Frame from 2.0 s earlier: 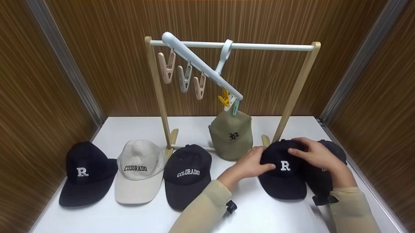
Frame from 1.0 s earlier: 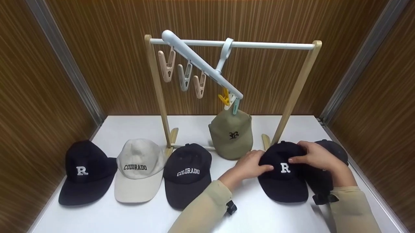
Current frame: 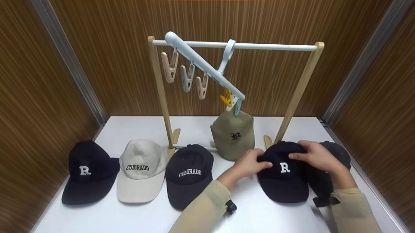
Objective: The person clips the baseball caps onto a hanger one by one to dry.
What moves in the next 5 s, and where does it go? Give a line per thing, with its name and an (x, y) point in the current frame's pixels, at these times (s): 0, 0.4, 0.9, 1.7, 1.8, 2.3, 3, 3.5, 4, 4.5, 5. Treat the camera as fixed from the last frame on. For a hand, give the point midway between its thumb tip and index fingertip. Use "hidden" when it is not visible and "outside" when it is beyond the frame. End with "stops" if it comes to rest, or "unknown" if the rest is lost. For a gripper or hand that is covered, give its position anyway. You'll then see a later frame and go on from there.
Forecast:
navy baseball cap with white R: (283, 172) (281, 171) (279, 170) (276, 166) (275, 166) (269, 165) (259, 165) (252, 162) (246, 159) (239, 155) (233, 153)
left hand: (272, 160) (272, 158) (272, 155) (270, 150) (269, 149) (265, 146) (256, 146) (250, 142) (242, 138) (235, 135) (229, 131)
right hand: (295, 153) (294, 152) (294, 150) (290, 145) (290, 145) (285, 144) (275, 144) (269, 141) (262, 137) (255, 134) (249, 131)

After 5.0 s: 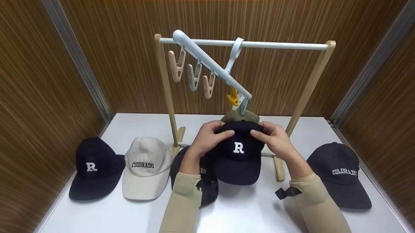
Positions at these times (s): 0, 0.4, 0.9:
navy baseball cap with white R: (238, 152) (234, 149) (230, 147)
left hand: (235, 131) (231, 127) (227, 124)
right hand: (255, 131) (250, 128) (246, 125)

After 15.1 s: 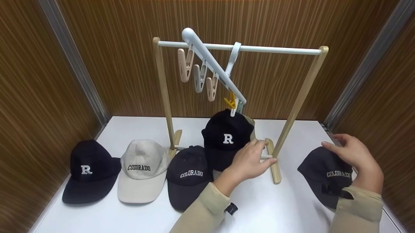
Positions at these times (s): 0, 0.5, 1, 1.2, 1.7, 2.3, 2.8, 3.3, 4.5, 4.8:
dark gray COLORADO baseball cap: (331, 176) (331, 176) (331, 176) (331, 176) (330, 176) (326, 177) (323, 177) (318, 177) (313, 176) (311, 177)
left hand: (276, 150) (282, 158) (286, 161) (287, 161) (291, 163) (291, 164) (291, 166) stops
right hand: (332, 138) (340, 144) (342, 149) (344, 150) (344, 152) (341, 154) (336, 154) (330, 155) (321, 153) (319, 154)

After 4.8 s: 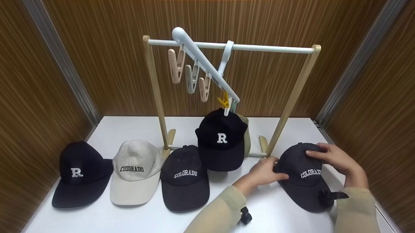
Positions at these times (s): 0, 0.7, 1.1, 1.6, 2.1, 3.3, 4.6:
dark gray COLORADO baseball cap: (304, 176) (299, 175) (293, 173) (288, 171) (284, 171) (266, 169) (244, 169)
left hand: (285, 166) (283, 166) (282, 165) (279, 163) (280, 162) (263, 154) (247, 145)
right hand: (311, 151) (304, 150) (302, 148) (300, 148) (296, 147) (279, 144) (265, 143)

